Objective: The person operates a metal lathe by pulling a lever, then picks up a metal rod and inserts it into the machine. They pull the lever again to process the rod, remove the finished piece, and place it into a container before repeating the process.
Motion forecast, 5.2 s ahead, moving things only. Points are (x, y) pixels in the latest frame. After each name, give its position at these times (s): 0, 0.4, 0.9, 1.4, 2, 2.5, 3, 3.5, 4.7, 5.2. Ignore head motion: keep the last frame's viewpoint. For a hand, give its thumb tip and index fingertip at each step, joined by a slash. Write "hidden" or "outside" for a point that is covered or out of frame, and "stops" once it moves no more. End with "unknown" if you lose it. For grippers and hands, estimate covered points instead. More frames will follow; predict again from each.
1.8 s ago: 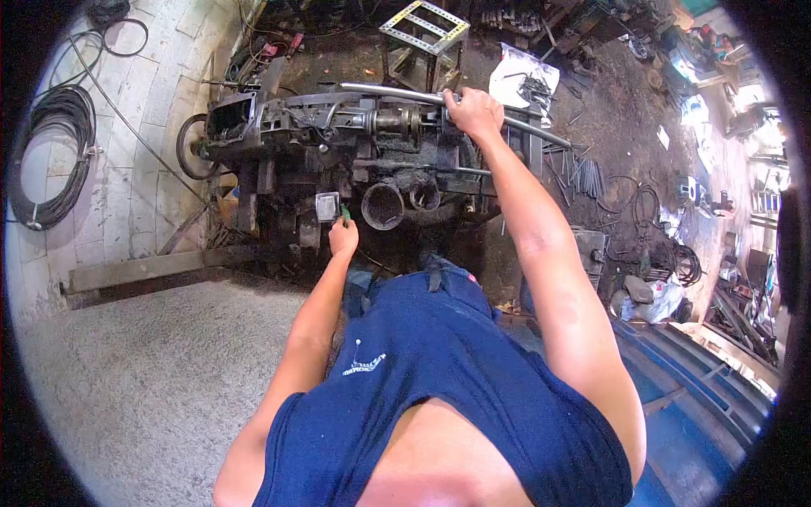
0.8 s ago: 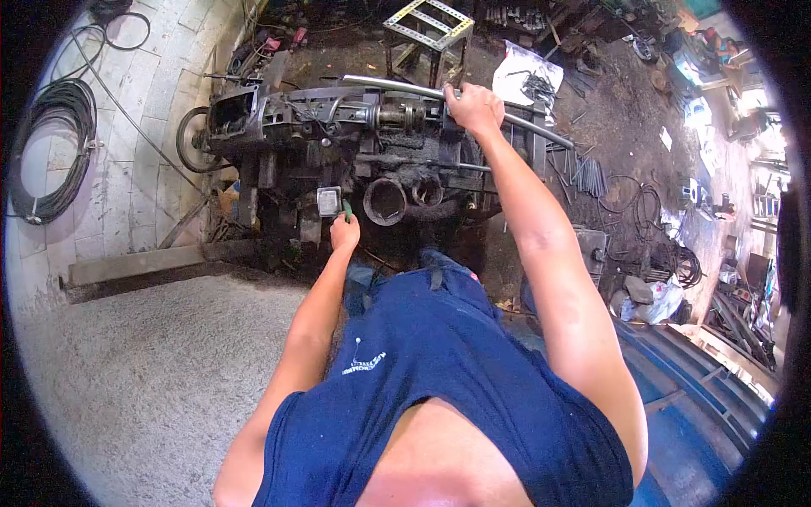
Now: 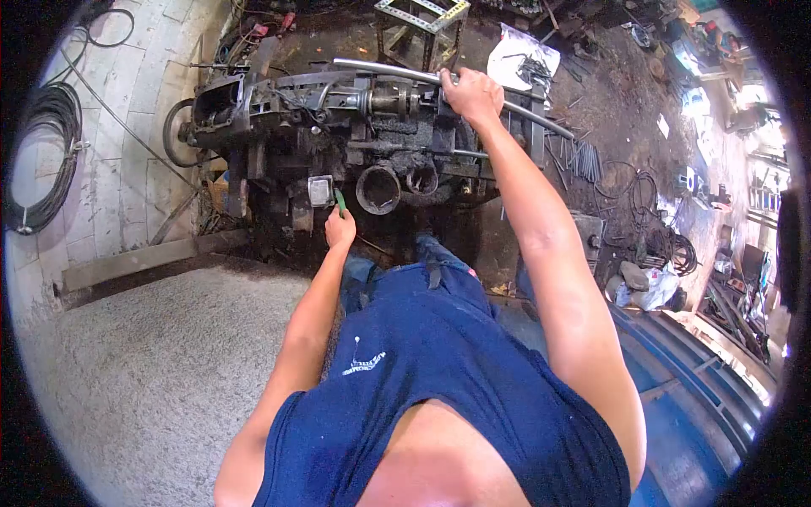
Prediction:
thin metal rod: (503, 208) (503, 208) (520, 169) (497, 200) (356, 150) (227, 95) (188, 136) (193, 129) (180, 109) (162, 121)
left hand: (345, 209)/(338, 205) (353, 217)/(348, 219) (368, 225)/(356, 220) (372, 190)/(364, 182) (304, 148)/(298, 120) (233, 127)/(225, 102) (175, 122)/(161, 121) (168, 128)/(171, 134) (166, 117)/(168, 118) (167, 124)/(157, 116)
right hand: (444, 72)/(462, 83) (463, 73)/(479, 59) (498, 183)/(510, 178) (497, 235)/(503, 235) (372, 200)/(381, 201) (264, 126)/(274, 126) (217, 148)/(221, 156) (227, 137)/(239, 145) (225, 96)/(239, 90) (215, 112)/(230, 113)

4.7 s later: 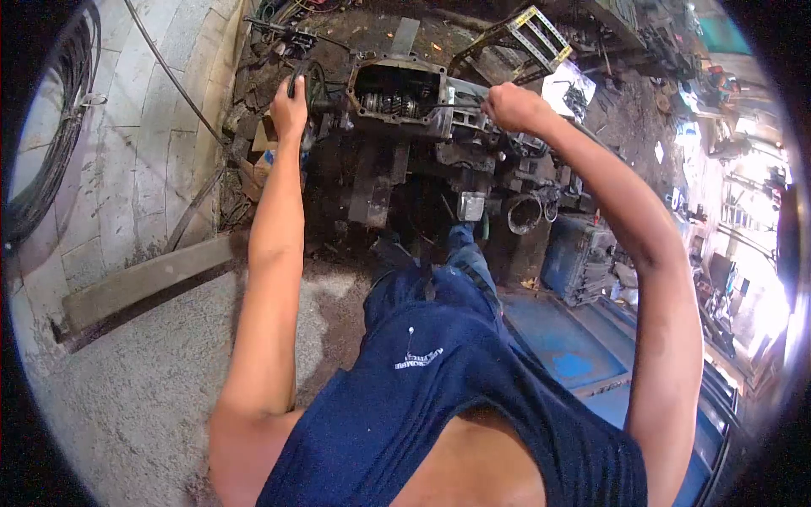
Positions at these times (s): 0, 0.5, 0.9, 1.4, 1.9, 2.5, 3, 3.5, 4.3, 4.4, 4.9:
green lever: (449, 209) (449, 209) (449, 209) (449, 209) (449, 209) (453, 213) (457, 217) (472, 216) (464, 212) (459, 210) (468, 208)
thin metal rod: (466, 105) (463, 114) (532, 137) (605, 217) (597, 223) (604, 226) stops
left hand: (300, 77)/(288, 78) (315, 89)/(296, 71) (485, 119)/(480, 89) (587, 197)/(592, 177) (590, 213)/(597, 196) (556, 227)/(558, 212) (495, 226)/(475, 225) (507, 212)/(502, 211) (506, 219)/(496, 210) (499, 218)/(490, 210) (508, 224)/(496, 218)
right hand: (492, 110)/(497, 106) (492, 128)/(499, 134) (542, 168)/(538, 177) (604, 244)/(597, 249) (591, 244)/(588, 245) (603, 212)/(604, 208) (619, 151)/(619, 148) (620, 153)/(620, 147) (623, 155)/(622, 154) stops

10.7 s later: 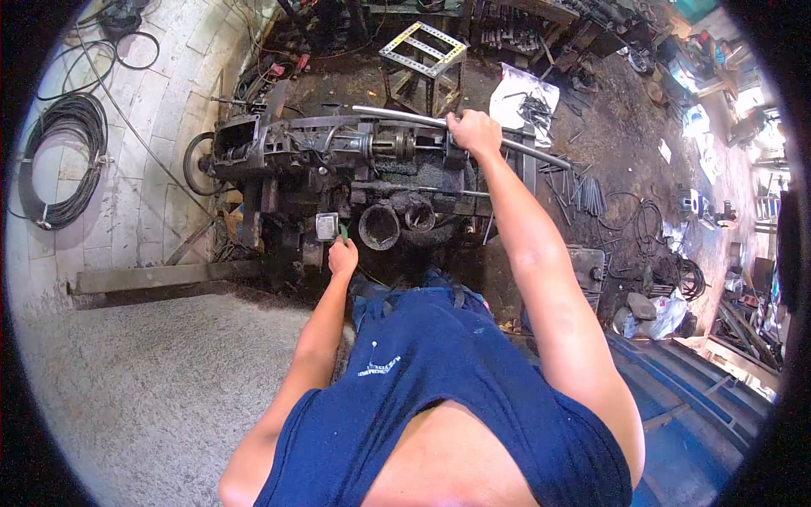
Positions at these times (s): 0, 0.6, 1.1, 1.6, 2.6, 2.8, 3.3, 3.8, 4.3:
right hand: (450, 116)/(466, 124) (456, 116)/(472, 125) (453, 116)/(470, 125) (457, 116)/(473, 125) (460, 116)/(476, 124) (460, 116)/(476, 125) (464, 117)/(479, 125) stops

